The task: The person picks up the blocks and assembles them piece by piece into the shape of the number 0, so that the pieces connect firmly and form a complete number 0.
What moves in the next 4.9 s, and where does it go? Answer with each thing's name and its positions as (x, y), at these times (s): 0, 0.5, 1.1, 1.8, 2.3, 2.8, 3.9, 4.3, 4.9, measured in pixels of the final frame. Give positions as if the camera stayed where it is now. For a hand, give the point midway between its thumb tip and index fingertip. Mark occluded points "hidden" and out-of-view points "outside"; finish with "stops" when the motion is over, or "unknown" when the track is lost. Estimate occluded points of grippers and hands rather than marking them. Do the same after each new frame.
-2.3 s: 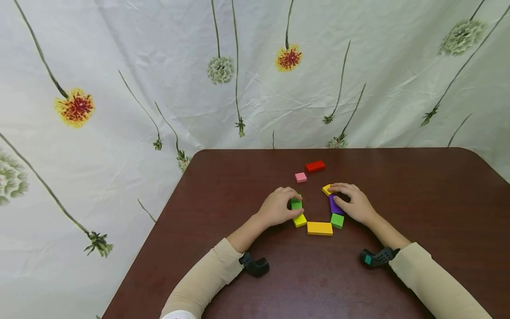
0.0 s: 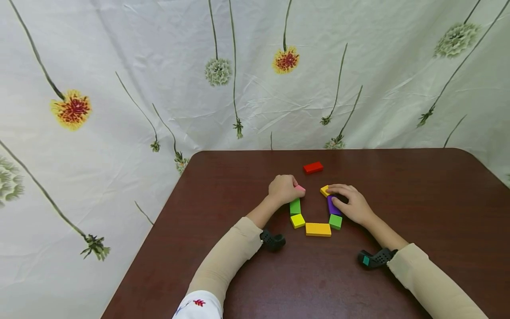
red rectangular block: (313, 167) (313, 167) (313, 167) (313, 167) (313, 167) (312, 167) (311, 177) (312, 182) hidden
right hand: (319, 195) (319, 195) (319, 195) (319, 194) (315, 177) (302, 167) (299, 177) (299, 183) unknown

